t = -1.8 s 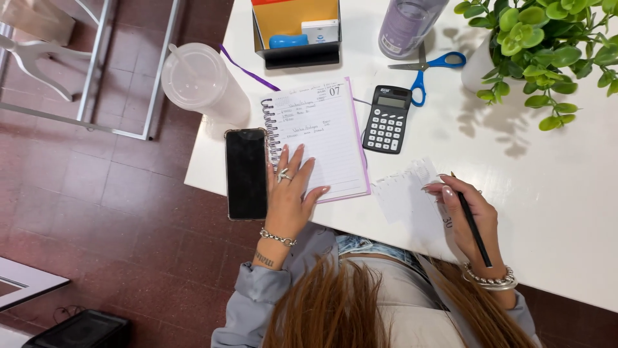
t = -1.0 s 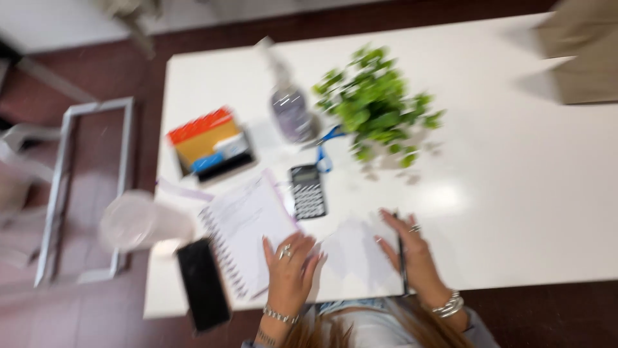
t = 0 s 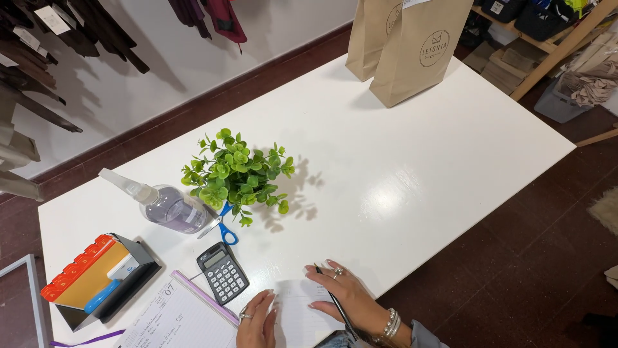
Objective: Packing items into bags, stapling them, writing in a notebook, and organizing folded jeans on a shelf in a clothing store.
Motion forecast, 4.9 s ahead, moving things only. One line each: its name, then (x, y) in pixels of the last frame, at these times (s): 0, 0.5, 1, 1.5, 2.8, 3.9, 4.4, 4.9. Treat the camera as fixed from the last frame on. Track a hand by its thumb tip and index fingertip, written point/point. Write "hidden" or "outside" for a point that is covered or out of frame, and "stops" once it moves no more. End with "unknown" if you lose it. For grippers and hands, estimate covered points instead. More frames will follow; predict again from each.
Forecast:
torn white planner page marked 30: (301, 311) (298, 313) (303, 309) (305, 299) (295, 289) (284, 280) stops
black pen: (337, 304) (332, 308) (333, 303) (336, 299) (349, 288) stops
left hand: (270, 311)/(273, 295) (280, 319)/(282, 302) (286, 312)/(283, 297) (286, 304)/(277, 288) (264, 307)/(260, 304) (263, 308)/(227, 302) (266, 310)/(235, 297) (299, 328)/(292, 308)
right hand: (310, 305)/(307, 274) (305, 305)/(301, 279) (306, 301)/(302, 275) (308, 297)/(307, 267) (327, 276)/(332, 262) (326, 275)/(325, 263) stops

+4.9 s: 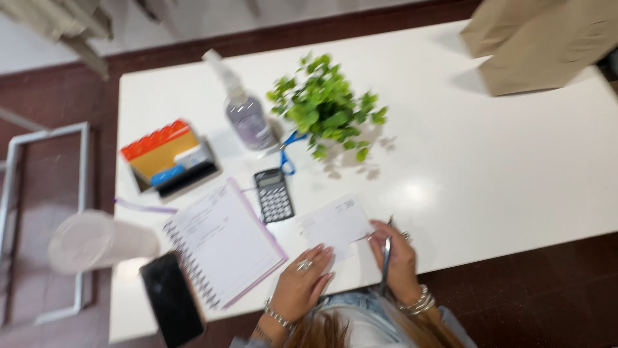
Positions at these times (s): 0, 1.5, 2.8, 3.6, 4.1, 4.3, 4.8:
torn white planner page marked 30: (334, 228) (314, 215) stops
black pen: (386, 256) (295, 237) (309, 250) stops
left hand: (331, 274)/(332, 254) (339, 285)/(335, 258) (338, 282)/(327, 279) stops
right hand: (371, 240)/(373, 224) (276, 231)/(281, 214) (289, 248)/(286, 233) stops

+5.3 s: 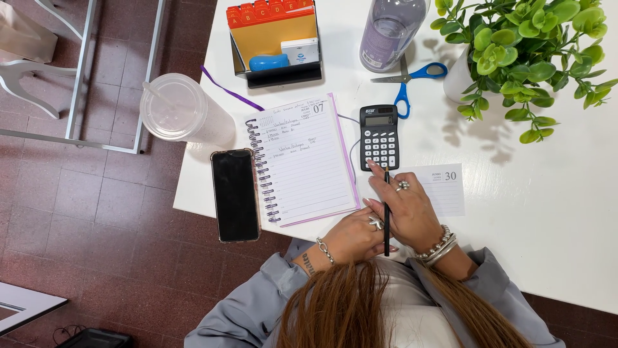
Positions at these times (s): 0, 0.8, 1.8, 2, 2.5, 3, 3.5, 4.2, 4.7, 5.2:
black pen: (386, 214) (387, 216) (388, 217) (391, 218) (405, 214) (394, 212) (389, 215) (399, 217) (406, 216) (434, 221)
left hand: (389, 246)/(379, 238) (388, 246)/(377, 239) (390, 247)/(379, 237) (390, 247)/(382, 236) (399, 249)/(400, 230) (389, 249)/(385, 235) (387, 247)/(379, 236) (391, 249)/(393, 233) (396, 247)/(401, 230) (375, 237)/(380, 221)
right hand: (366, 201)/(369, 183) (368, 199)/(372, 185) (368, 201)/(371, 189) (367, 204)/(374, 190) (387, 194)/(396, 186) (371, 199)/(381, 185) (366, 204)/(375, 189) (378, 204)/(388, 171) (384, 200)/(389, 168) (415, 212)/(414, 203)

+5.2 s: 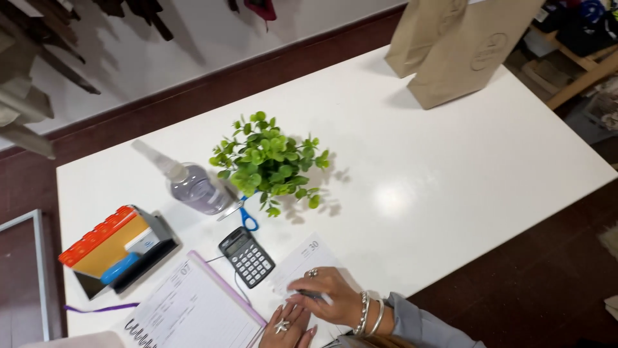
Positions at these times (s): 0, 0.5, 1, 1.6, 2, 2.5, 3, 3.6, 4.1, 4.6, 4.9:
torn white planner page marked 30: (301, 268) (306, 280) (311, 280) (314, 285) (292, 302) (278, 318) (278, 318) (276, 331) (277, 342) (250, 347) outside
black pen: (309, 294) (336, 294) (321, 303) (331, 295) (349, 304) (332, 313) (372, 260) (337, 288) (338, 309) (375, 260) (337, 251)
left hand: (313, 326)/(307, 310) (301, 312)/(302, 306) (295, 312)/(281, 302) (292, 325)/(291, 305) (299, 327)/(300, 317) (295, 341)/(294, 332) (291, 343)/(290, 332) outside/(306, 325) (313, 329)/(317, 324) outside outside
right hand: (290, 299)/(288, 292) (322, 307)/(340, 304) (329, 317)/(349, 306) (320, 309)/(324, 308) (316, 297)/(308, 292) (299, 305)/(287, 295) (334, 249)/(331, 239) (309, 285)/(308, 250) (315, 305)/(298, 277) (333, 244)/(326, 241) (297, 278)/(297, 273)

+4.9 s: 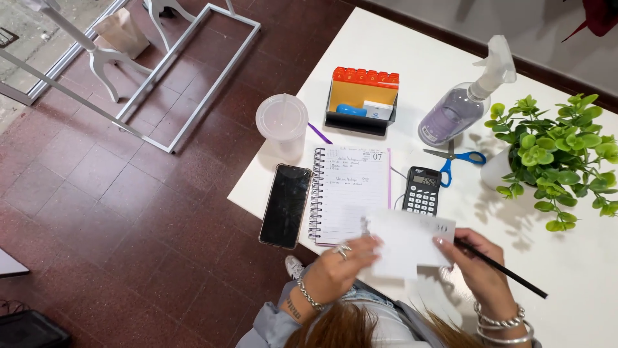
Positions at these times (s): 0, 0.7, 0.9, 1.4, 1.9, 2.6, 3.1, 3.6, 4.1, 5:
torn white planner page marked 30: (408, 242) (485, 187) (484, 192) (403, 198) (365, 201) hidden hidden hidden hidden hidden
black pen: (499, 268) (521, 263) (520, 267) (431, 258) (404, 237) (395, 232) (455, 235) (401, 218) stops
translucent tumbler with lid and straw: (284, 128) (284, 128) (284, 128) (284, 128) (284, 128) (284, 128) (284, 128) (284, 128) (284, 128) (297, 132)
left hand: (354, 257)/(378, 257) (347, 248)/(347, 220) (337, 232)/(347, 218) (314, 234)/(315, 230) (323, 231)/(328, 219) (341, 235)/(349, 223) (333, 241)/(358, 227) (331, 244)/(350, 232) (348, 254)/(350, 237) (321, 148)/(283, 105)
right hand: (437, 246)/(440, 243) (493, 220)/(506, 217) (488, 225)/(507, 224) (399, 232)/(426, 215) (377, 212)/(393, 200) (373, 221)/(387, 195) (416, 246)/(415, 263) (385, 240)/(393, 261) (389, 244)/(409, 266) (396, 232)/(409, 258)

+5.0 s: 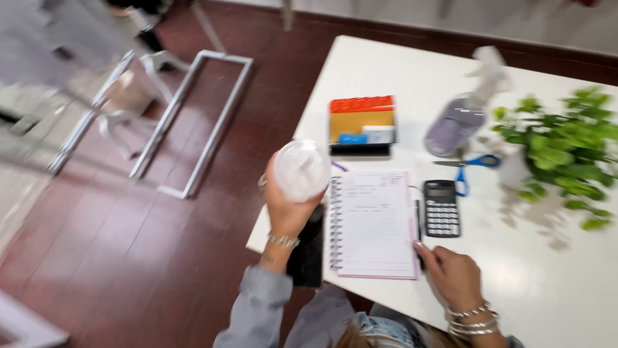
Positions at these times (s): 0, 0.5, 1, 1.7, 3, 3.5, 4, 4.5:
translucent tumbler with lid and straw: (301, 172) (428, 316) outside outside (389, 344) (249, 256) (299, 167) (310, 166)
blue-handled scissors: (463, 166) (463, 166) (460, 163) (473, 160) (390, 195) (383, 206) (376, 207) (387, 213)
left hand: (328, 184)/(284, 150) (402, 326)/(412, 304) outside outside outside/(375, 338) (283, 270)/(209, 243) (315, 187)/(280, 149) (306, 192)/(287, 157)
right hand: (418, 248)/(437, 273) (436, 222)/(440, 245) (461, 176)/(477, 165) (471, 171)/(479, 169) (388, 222)/(391, 212) (384, 210)/(404, 215) (348, 230)/(358, 220) (386, 234)/(395, 220)

